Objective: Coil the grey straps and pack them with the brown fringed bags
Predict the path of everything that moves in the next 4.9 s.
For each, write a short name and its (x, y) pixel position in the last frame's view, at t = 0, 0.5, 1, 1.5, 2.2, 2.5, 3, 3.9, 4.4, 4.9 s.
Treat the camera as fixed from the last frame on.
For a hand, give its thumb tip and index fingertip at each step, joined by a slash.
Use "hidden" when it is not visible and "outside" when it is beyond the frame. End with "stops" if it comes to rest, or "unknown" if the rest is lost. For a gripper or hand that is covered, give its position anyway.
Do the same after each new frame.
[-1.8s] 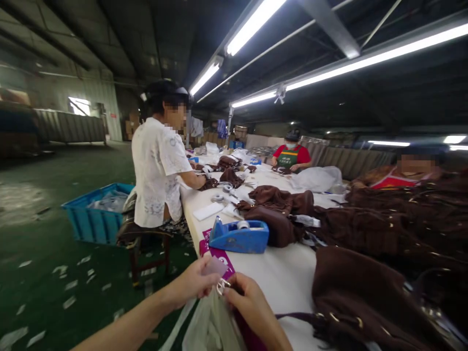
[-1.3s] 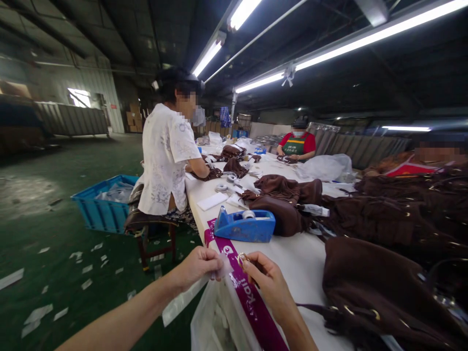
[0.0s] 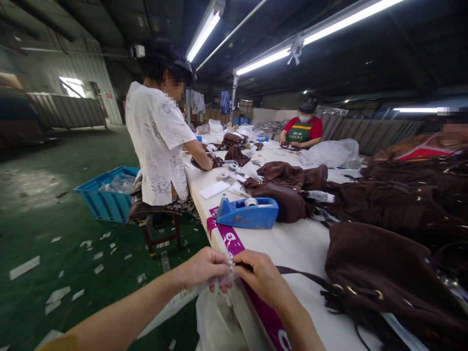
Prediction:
translucent grey strap sleeve: (197, 291) (195, 304) (206, 310) (209, 309) (209, 313) (210, 315) (230, 314) (259, 302) (241, 307) (249, 306)
left hand: (233, 273)/(233, 279) (234, 284)/(236, 292) (241, 297)/(249, 303) (240, 299)/(253, 307) (246, 301)/(255, 289) (250, 299)/(256, 291) (265, 314)/(271, 305) (283, 293)/(300, 276) (265, 304)/(268, 308) (278, 300)/(273, 319)
right hand: (235, 268)/(229, 273) (250, 278)/(247, 288) (252, 284)/(252, 292) (251, 284)/(250, 289) (250, 287)/(247, 286) (256, 285)/(251, 288) (287, 291)/(284, 297) (293, 303)/(283, 294) (288, 301)/(289, 296) (290, 299)/(282, 293)

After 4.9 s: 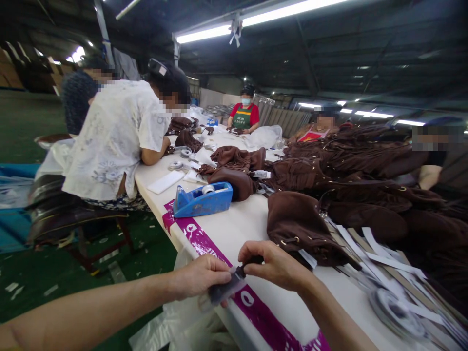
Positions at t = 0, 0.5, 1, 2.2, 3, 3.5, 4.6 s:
translucent grey strap sleeve: (216, 294) (227, 288) (227, 296) (245, 295) (266, 298) (297, 309) (311, 317)
brown drawstring bag with strap: (300, 228) (300, 228) (300, 228) (300, 228) (307, 232) (305, 212) (305, 212)
left hand: (240, 278)/(236, 293) (242, 277)/(241, 291) (240, 281)/(234, 277) (260, 274)/(251, 269) (281, 280)/(279, 277) (285, 271)/(295, 275) (290, 254)/(305, 266)
right hand: (248, 271)/(242, 269) (249, 273)/(244, 268) (250, 279)/(246, 274) (282, 265)/(269, 263) (314, 291)/(304, 302) unknown

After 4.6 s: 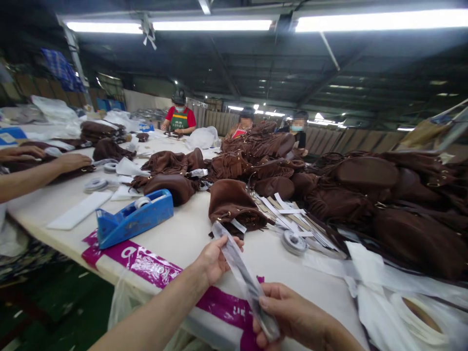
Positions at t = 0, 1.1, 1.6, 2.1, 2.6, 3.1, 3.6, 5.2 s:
translucent grey strap sleeve: (244, 278) (262, 204) (248, 207) (238, 215) (246, 231) (246, 229) (254, 247) (211, 223)
left hand: (228, 237)/(239, 240) (249, 215)/(253, 221) (246, 212)/(245, 219) unknown
right hand: (259, 302)/(255, 308) (268, 203)/(265, 196) (246, 212)/(240, 201) (233, 219)/(223, 213) (248, 239)/(233, 231) (260, 242)/(248, 234) (253, 233)/(258, 247) (217, 241)/(214, 233)

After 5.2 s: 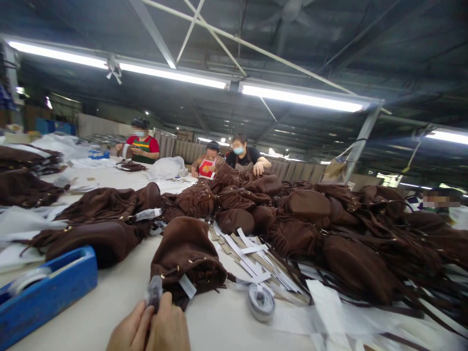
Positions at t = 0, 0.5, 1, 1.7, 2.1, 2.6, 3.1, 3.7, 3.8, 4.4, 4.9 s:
translucent grey strap sleeve: (154, 292) (136, 289) (136, 289) (136, 290) (139, 290) (140, 290) (144, 298) (119, 322) (122, 319) (129, 321) (131, 316)
brown and white paper strip: hidden hidden hidden hidden (240, 264) (245, 265) (228, 277) outside outside outside outside
right hand: (157, 326)/(155, 309) (223, 249)/(216, 251) (218, 253)/(218, 257) (232, 249)/(231, 253) (236, 247)/(238, 253) (260, 283)/(256, 283) (224, 269)/(225, 282) outside outside (118, 341)/(131, 348) (122, 327)/(131, 322)

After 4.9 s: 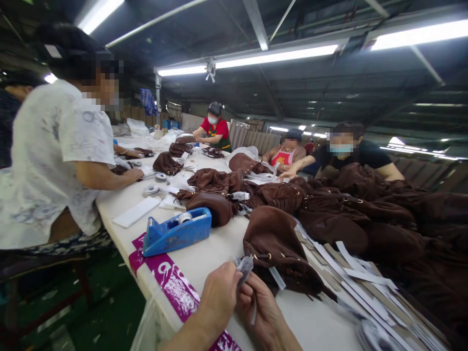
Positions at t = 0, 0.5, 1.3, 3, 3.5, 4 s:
translucent grey strap sleeve: (244, 269) (247, 277) (247, 280) (242, 275) (238, 272) (235, 270)
brown and white paper strip: (253, 308) (254, 297) (259, 303) (240, 272) (237, 273) (233, 274)
left hand: (236, 272)/(237, 284) (241, 281)/(239, 295) (243, 281)/(239, 298) (242, 278)/(241, 287) unknown
right hand: (242, 274)/(243, 273) (244, 279)/(241, 280) (252, 272)/(249, 281) (242, 275)/(242, 272) unknown

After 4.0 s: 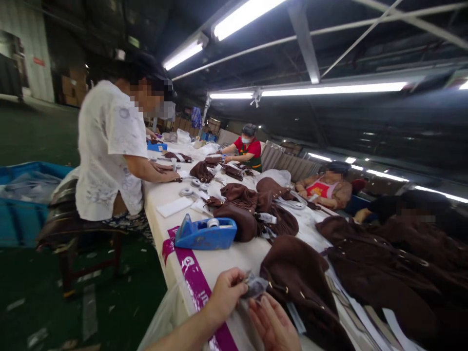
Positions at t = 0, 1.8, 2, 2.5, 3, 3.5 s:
translucent grey strap sleeve: (254, 286) (251, 293) (251, 294) (249, 294) (254, 292) (255, 308)
brown and white paper strip: (252, 289) (251, 289) (253, 289) (250, 291) (254, 288) (254, 301)
left hand: (253, 288)/(248, 289) (246, 298)/(245, 296) (248, 299)/(250, 304) (247, 296)/(248, 301) (251, 301)/(250, 307) (255, 306)/(252, 310)

